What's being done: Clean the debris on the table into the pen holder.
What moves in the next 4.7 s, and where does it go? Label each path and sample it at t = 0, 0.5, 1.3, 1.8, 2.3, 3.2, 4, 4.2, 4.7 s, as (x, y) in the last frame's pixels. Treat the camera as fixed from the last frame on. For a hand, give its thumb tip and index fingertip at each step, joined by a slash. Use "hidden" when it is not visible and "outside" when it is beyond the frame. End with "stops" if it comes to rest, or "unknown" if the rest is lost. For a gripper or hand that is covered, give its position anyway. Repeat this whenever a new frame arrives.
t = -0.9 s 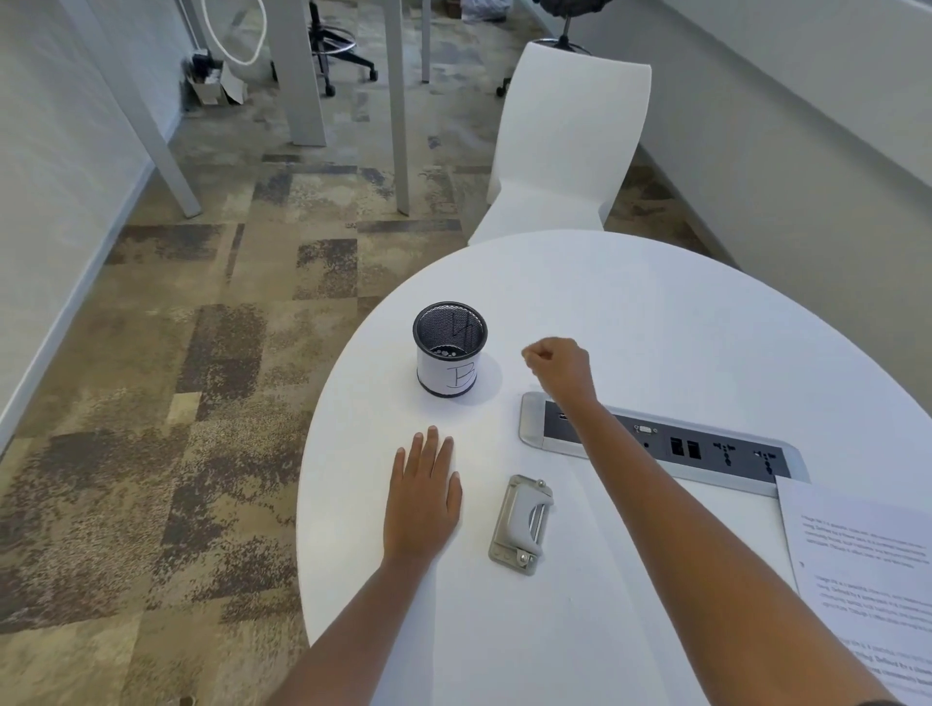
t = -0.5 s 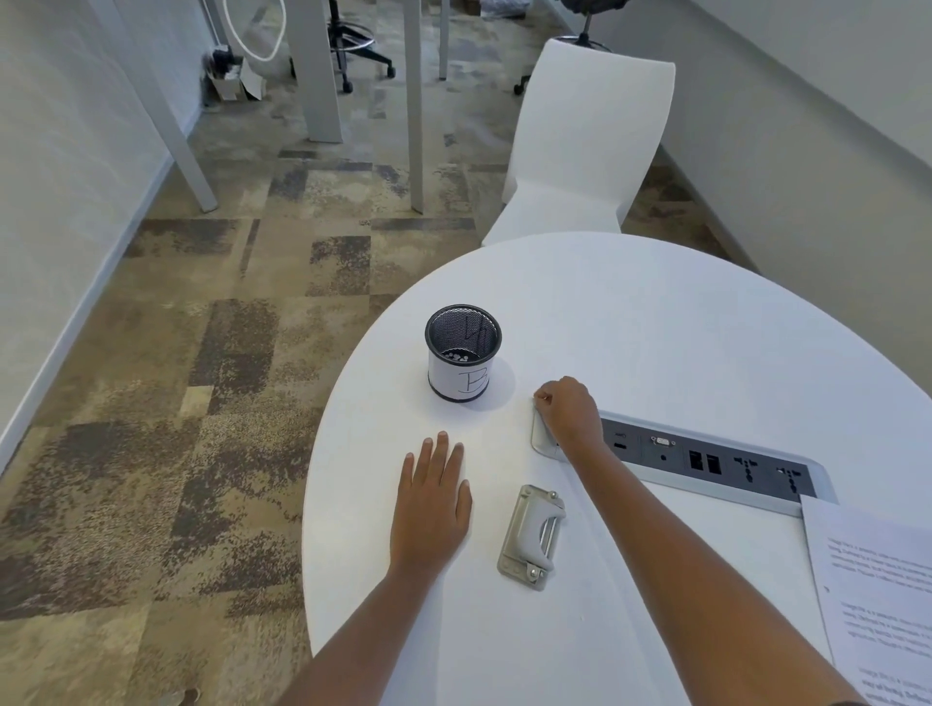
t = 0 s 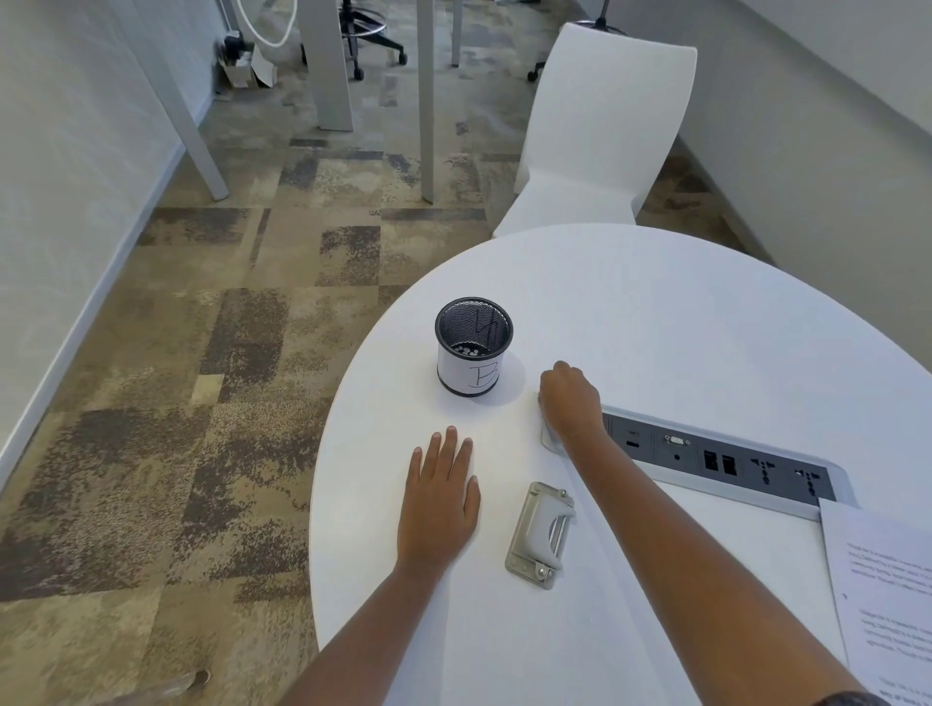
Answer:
left hand: (467, 484)/(464, 452) (467, 485)/(463, 455) (467, 483)/(460, 452) (465, 490)/(460, 452) (467, 489)/(461, 459) (466, 495)/(462, 454) (479, 527)/(462, 478) (477, 538)/(462, 489) (475, 539)/(461, 488)
right hand: (558, 388)/(552, 388) (506, 319)/(498, 321) (645, 504)/(630, 496) (604, 508)/(598, 508) (597, 467)/(599, 486) (568, 402)/(552, 403) (621, 630)/(598, 598) (622, 631)/(603, 597) (606, 622)/(593, 605)

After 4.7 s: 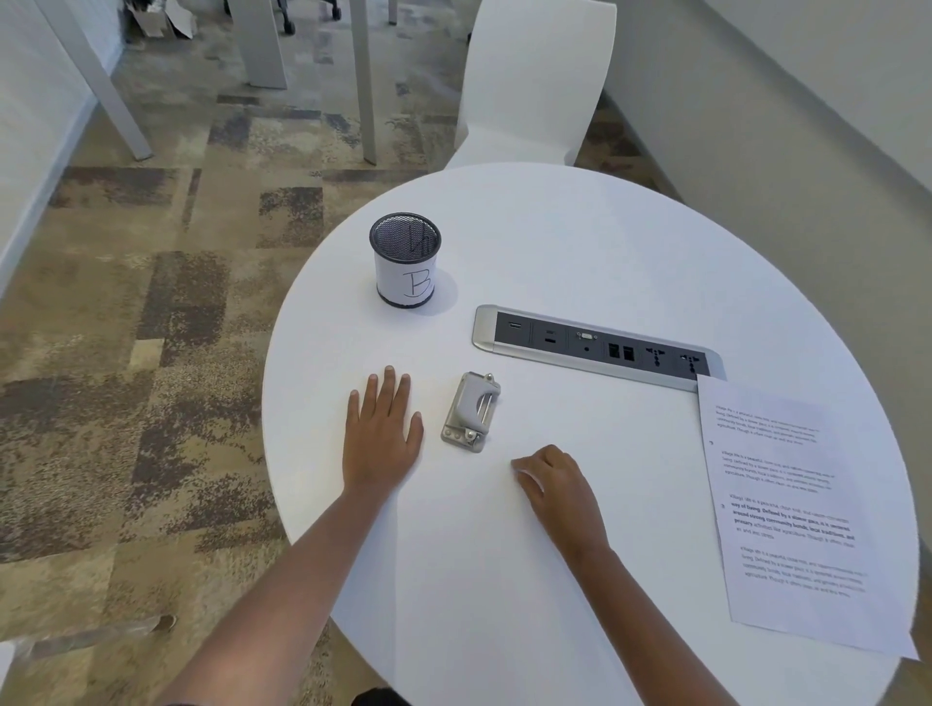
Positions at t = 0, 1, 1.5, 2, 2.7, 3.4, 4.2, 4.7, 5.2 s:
tiny white paper scrap: hidden hidden (461, 262) (412, 216) hidden hidden hidden hidden hidden
left hand: (413, 416)/(401, 382) (411, 421)/(400, 386) (419, 408)/(407, 378) (421, 395)/(411, 366) (421, 394)/(411, 367) (421, 396)/(411, 367) (418, 395)/(410, 372) (427, 478)/(407, 456) (552, 567)/(526, 530)
right hand: (523, 469)/(514, 462) (546, 412)/(542, 421) (461, 264)/(457, 266) (420, 220)/(412, 228) (432, 237)/(419, 228) (403, 227)/(401, 226) (534, 352)/(523, 346) (619, 520)/(607, 492) (667, 528)/(665, 488)

